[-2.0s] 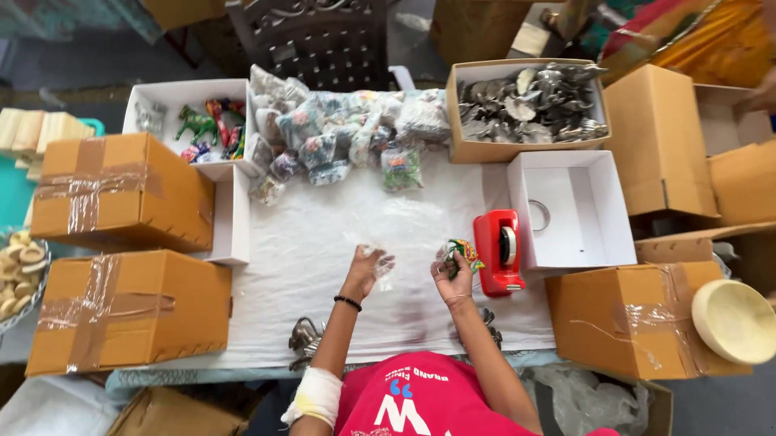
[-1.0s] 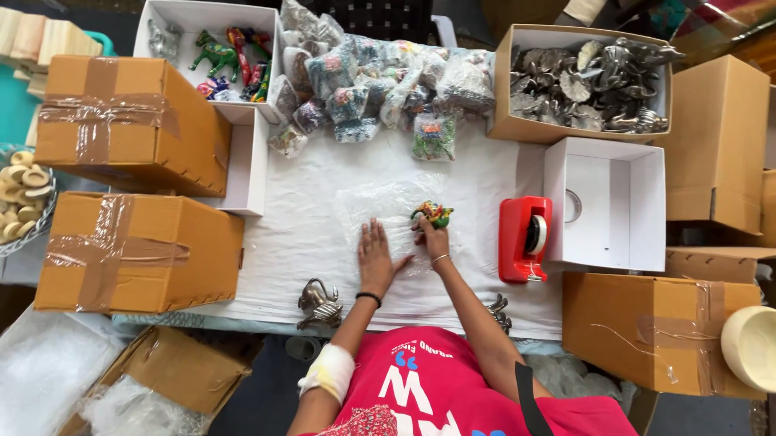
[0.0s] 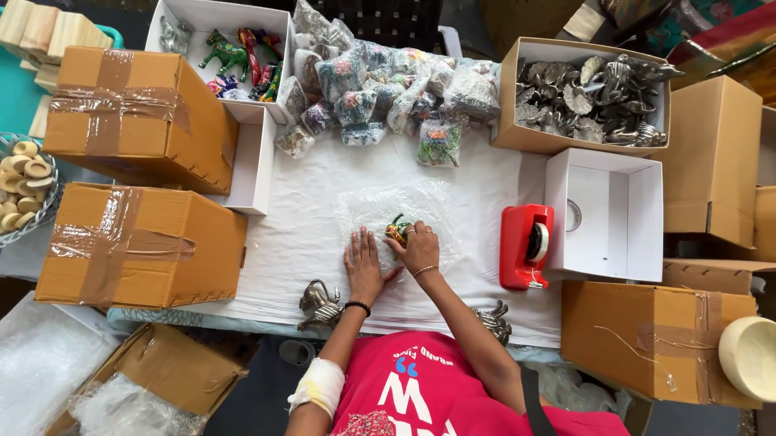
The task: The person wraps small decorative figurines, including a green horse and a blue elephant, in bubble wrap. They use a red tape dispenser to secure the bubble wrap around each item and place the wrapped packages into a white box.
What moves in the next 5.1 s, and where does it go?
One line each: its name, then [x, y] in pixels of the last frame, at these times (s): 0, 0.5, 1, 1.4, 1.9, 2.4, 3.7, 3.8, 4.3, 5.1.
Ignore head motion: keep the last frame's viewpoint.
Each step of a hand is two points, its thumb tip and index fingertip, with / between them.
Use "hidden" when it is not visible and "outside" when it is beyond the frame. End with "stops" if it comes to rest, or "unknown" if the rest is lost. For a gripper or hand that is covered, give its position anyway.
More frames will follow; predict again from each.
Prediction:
small multicolored animal figurine: [399, 230] [400, 230] [394, 231] [396, 229] [401, 239] [410, 231] [411, 222] [410, 222] [410, 223] [416, 237]
bubble wrap sheet: [394, 222] [394, 222] [379, 222] [374, 224] [389, 233] [410, 231] [396, 208] [398, 203] [418, 219] [430, 242]
left hand: [401, 267]/[368, 231] [404, 268]/[369, 231] [392, 236]/[378, 230] [374, 223]/[375, 233] [364, 218]/[357, 221] [397, 221]/[395, 217] [412, 230]/[409, 213] [411, 228]/[410, 216] [405, 213]/[408, 215] [408, 235]/[415, 225]
right hand: [386, 242]/[405, 230] [392, 236]/[412, 222] [418, 233]/[432, 214] [392, 261]/[381, 230] [398, 290]/[378, 262] [426, 246]/[411, 230] [421, 209]/[420, 191] [415, 204]/[408, 178] [408, 214]/[411, 204] [425, 247]/[420, 232]

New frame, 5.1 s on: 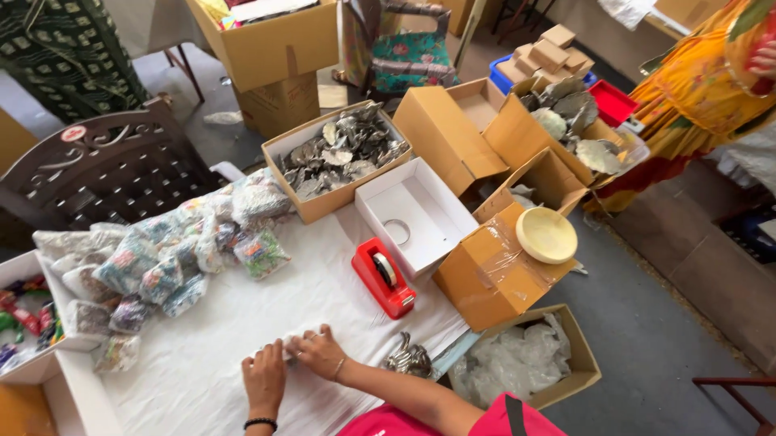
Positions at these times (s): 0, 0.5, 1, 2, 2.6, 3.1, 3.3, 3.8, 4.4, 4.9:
small multicolored animal figurine: [287, 351] [281, 361] [272, 357] [281, 361] [286, 358] [268, 371] [273, 375] [280, 369] [269, 369] [278, 354]
bubble wrap sheet: [287, 351] [278, 362] [277, 353] [280, 361] [284, 353] [267, 371] [277, 380] [281, 374] [271, 381] [276, 352]
left hand: [279, 356]/[278, 343] [297, 379]/[291, 370] [280, 376]/[280, 357] [294, 392]/[287, 347] [300, 377]/[282, 341] [288, 366]/[251, 344] [283, 372]/[257, 350] [302, 383]/[266, 347] [292, 380]/[260, 340] [302, 360]/[256, 332]
right hand: [300, 353]/[285, 345] [307, 361]/[285, 353] [371, 320]/[361, 314] [388, 329]/[388, 330] [294, 354]/[301, 356] [300, 354]/[298, 359] [300, 353]/[301, 362] [286, 374]/[307, 363] [290, 362]/[309, 360] [294, 346]/[291, 350]

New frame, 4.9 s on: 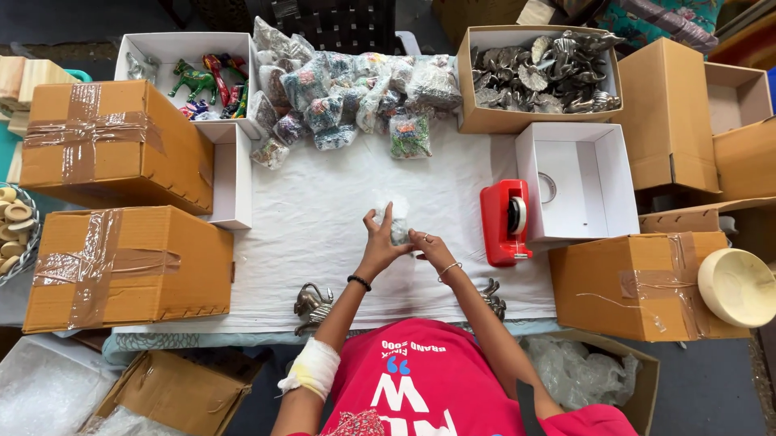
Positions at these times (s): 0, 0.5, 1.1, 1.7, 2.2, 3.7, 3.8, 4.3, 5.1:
bubble wrap sheet: [398, 229] [399, 226] [401, 226] [402, 224] [407, 224] [411, 238] [412, 234] [409, 227] [409, 227]
left hand: [416, 248]/[395, 203] [368, 260]/[390, 251] [392, 232]/[384, 225] [401, 238]/[379, 220] [407, 242]/[401, 222] [413, 245]/[412, 227] [414, 242]/[412, 223] [414, 238]/[409, 213] [400, 229]/[396, 211]
right hand: [412, 235]/[406, 236] [423, 255]/[406, 243] [417, 238]/[422, 230] [406, 234]/[421, 225] [416, 238]/[418, 223] [525, 235]/[526, 235] [530, 237]/[528, 239] [509, 280]/[514, 283] [425, 248]/[443, 222]

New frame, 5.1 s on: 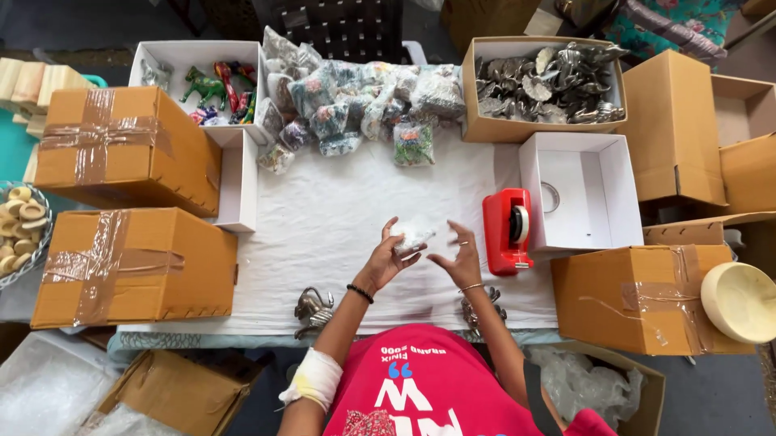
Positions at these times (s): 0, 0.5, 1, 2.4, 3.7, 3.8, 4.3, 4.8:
small multicolored animal figurine: [411, 235] [418, 238] [394, 215] [376, 138] stops
green horse figurine: [205, 87] [205, 87] [205, 87] [205, 87] [238, 106] [309, 149] [421, 236] [418, 237]
bubble wrap sheet: [411, 235] [418, 238] [394, 215] [376, 138] stops
left hand: [402, 237]/[398, 219] [404, 245]/[410, 241] [386, 215]/[384, 209] [300, 126]/[284, 107] [252, 117]/[244, 117] [303, 153]/[298, 152] [433, 254]/[428, 249] [443, 283]/[445, 271]
right hand: [426, 256]/[445, 231] [422, 228]/[420, 214] [407, 228]/[413, 205] [394, 239]/[395, 220] [390, 232]/[392, 209] [396, 233]/[402, 210] [489, 339]/[484, 335] [511, 347]/[504, 344]

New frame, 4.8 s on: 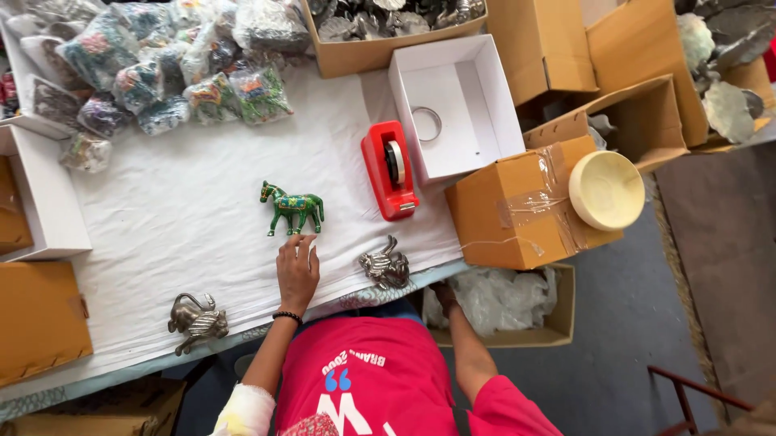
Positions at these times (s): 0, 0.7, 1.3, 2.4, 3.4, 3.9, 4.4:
green horse figurine: [293, 207] [293, 207] [293, 207] [293, 207] [279, 183] [244, 202] [240, 195]
bubble wrap sheet: hidden [443, 305] [295, 266] [151, 217] [236, 207] [219, 201] [219, 201]
left hand: [314, 250]/[312, 236] [424, 304]/[425, 267] [248, 268]/[235, 251] [181, 224]/[180, 216] [262, 236]/[216, 197] [255, 243]/[192, 205] [231, 259]/[195, 212]
right hand: [431, 279]/[426, 277] [465, 298]/[467, 289] [362, 231]/[363, 214] [215, 262]/[207, 252] [274, 193]/[275, 167] [251, 211]/[245, 192] [264, 235]/[247, 207]

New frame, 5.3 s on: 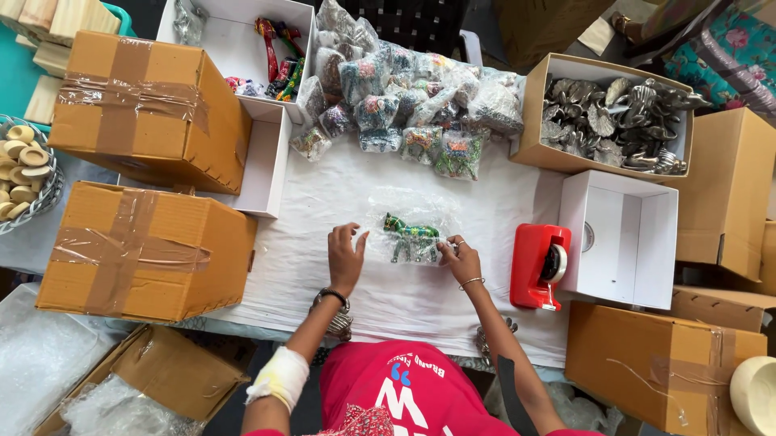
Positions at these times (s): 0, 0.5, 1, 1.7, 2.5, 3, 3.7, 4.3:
green horse figurine: [412, 236] [416, 238] [411, 231] [413, 232] [419, 242] [423, 244] [422, 254] [427, 244]
bubble wrap sheet: [407, 230] [410, 227] [411, 221] [413, 234] [429, 245] [433, 248] [426, 260] [430, 257]
left hand: [371, 235]/[363, 230] [413, 241]/[407, 236] [402, 231]/[412, 182] [404, 240]/[406, 239] [411, 236]/[412, 240] [414, 250]/[433, 245] [426, 259]/[440, 236] [426, 249]/[419, 227]
right hand: [438, 243]/[445, 243] [439, 240]/[451, 241] [421, 214]/[421, 200] [432, 246]/[427, 243] [554, 287]/[552, 286] [549, 317]/[555, 304] [426, 241]/[438, 239] [456, 270]/[458, 261]

